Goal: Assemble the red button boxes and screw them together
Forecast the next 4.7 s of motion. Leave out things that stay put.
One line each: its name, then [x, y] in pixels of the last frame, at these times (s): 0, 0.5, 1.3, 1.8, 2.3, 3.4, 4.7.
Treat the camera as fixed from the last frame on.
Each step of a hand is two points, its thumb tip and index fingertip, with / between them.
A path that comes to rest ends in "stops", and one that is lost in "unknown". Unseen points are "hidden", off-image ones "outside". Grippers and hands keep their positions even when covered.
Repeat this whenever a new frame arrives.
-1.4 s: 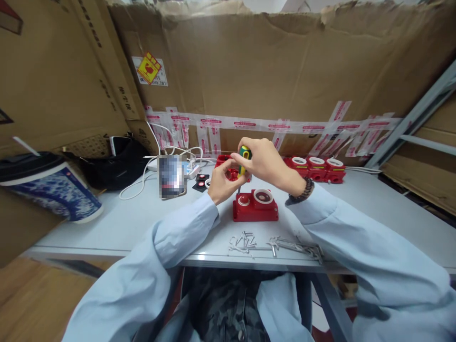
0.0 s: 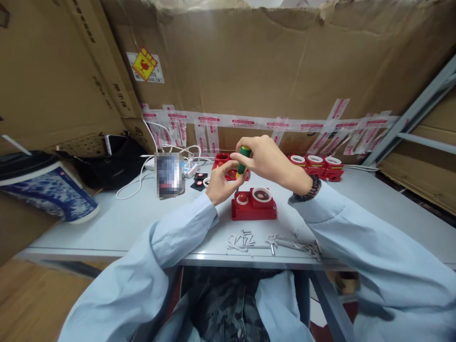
green and yellow screwdriver: [241, 170] [242, 170] [240, 171] [238, 170] [245, 169] [239, 172] [253, 201]
left hand: [248, 176]/[245, 168] [246, 175]/[242, 168] [245, 174]/[240, 171] [248, 176]/[245, 172] [244, 215]/[248, 184] [243, 217]/[248, 184] [240, 215]/[251, 182]
right hand: [234, 154]/[238, 155] [235, 156]/[245, 154] [236, 160]/[233, 154] [236, 161]/[232, 155] [241, 155]/[247, 153] [229, 156]/[243, 155] [250, 187]/[257, 193]

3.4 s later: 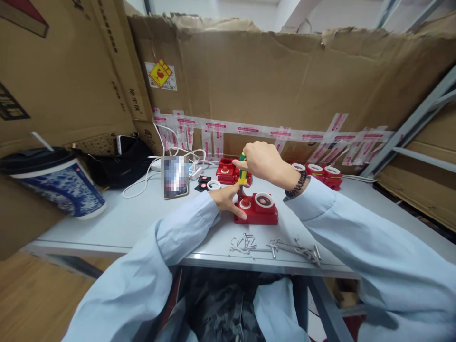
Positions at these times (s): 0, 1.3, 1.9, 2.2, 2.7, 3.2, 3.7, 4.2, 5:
green and yellow screwdriver: [243, 176] [256, 205] [261, 197] [262, 197] [262, 184] [261, 184] stops
small silver screw: hidden hidden [242, 229] [244, 227] [243, 206] stops
left hand: [244, 220]/[250, 189] [242, 218]/[253, 186] [237, 223]/[249, 193] [239, 228]/[252, 193] [240, 227]/[250, 200] [241, 227]/[251, 200] [241, 226]/[251, 200] [243, 225]/[251, 198] [245, 219]/[244, 198]
right hand: [234, 160]/[247, 160] [253, 191]/[260, 196] [261, 180]/[268, 186] [261, 182]/[266, 187] [265, 166]/[272, 174] [263, 167]/[269, 174] [263, 167]/[269, 174] [260, 171]/[267, 177] [262, 171]/[267, 176]

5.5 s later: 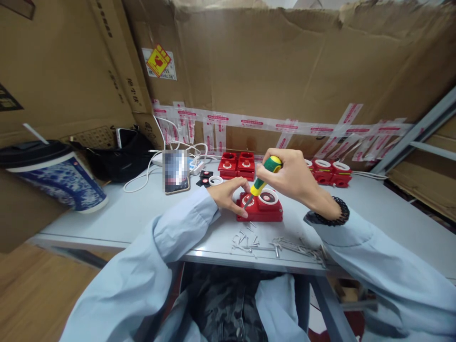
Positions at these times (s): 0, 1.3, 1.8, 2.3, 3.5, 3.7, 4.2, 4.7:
green and yellow screwdriver: [259, 183] [247, 182] stops
left hand: [247, 216]/[250, 192] [255, 194]/[253, 182] [255, 196]/[250, 189] [257, 193]/[250, 188] [261, 195]/[252, 186] [258, 191]/[243, 183] [254, 188]/[244, 184] [257, 194]/[245, 183]
right hand: [260, 168]/[267, 173] [239, 162]/[249, 161] [238, 167]/[247, 162] [241, 170]/[244, 163] [238, 166]/[255, 166] [241, 172]/[247, 164] [245, 176]/[248, 164] [244, 176]/[238, 159]

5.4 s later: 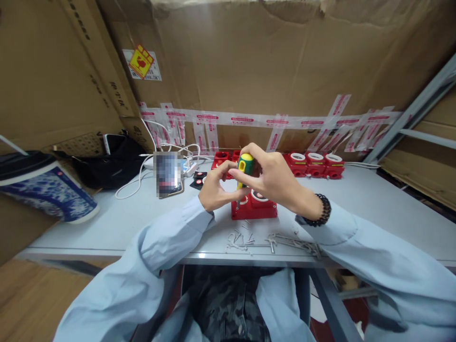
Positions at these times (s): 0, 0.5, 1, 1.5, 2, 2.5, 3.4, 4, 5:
green and yellow screwdriver: [242, 181] [243, 181] [241, 180] [241, 184] [238, 181] [248, 178] [263, 171] [272, 188] [364, 201]
red button box with white rings: [254, 206] [254, 206] [254, 206] [255, 207] [255, 206] [255, 204] [252, 200] [245, 194] [236, 191]
left hand: [247, 187]/[238, 177] [249, 192]/[237, 166] [251, 189]/[239, 175] [241, 217]/[249, 193] [243, 215]/[252, 189] [244, 216]/[252, 184] [238, 210]/[247, 184] [246, 205]/[254, 179] [292, 231]/[297, 229]
right hand: [232, 170]/[238, 160] [232, 170]/[242, 163] [233, 171]/[242, 163] [238, 180]/[231, 172] [231, 173]/[235, 163] [240, 158]/[257, 162] [266, 150]/[271, 157] [274, 170]/[276, 175] [371, 180]/[374, 185]

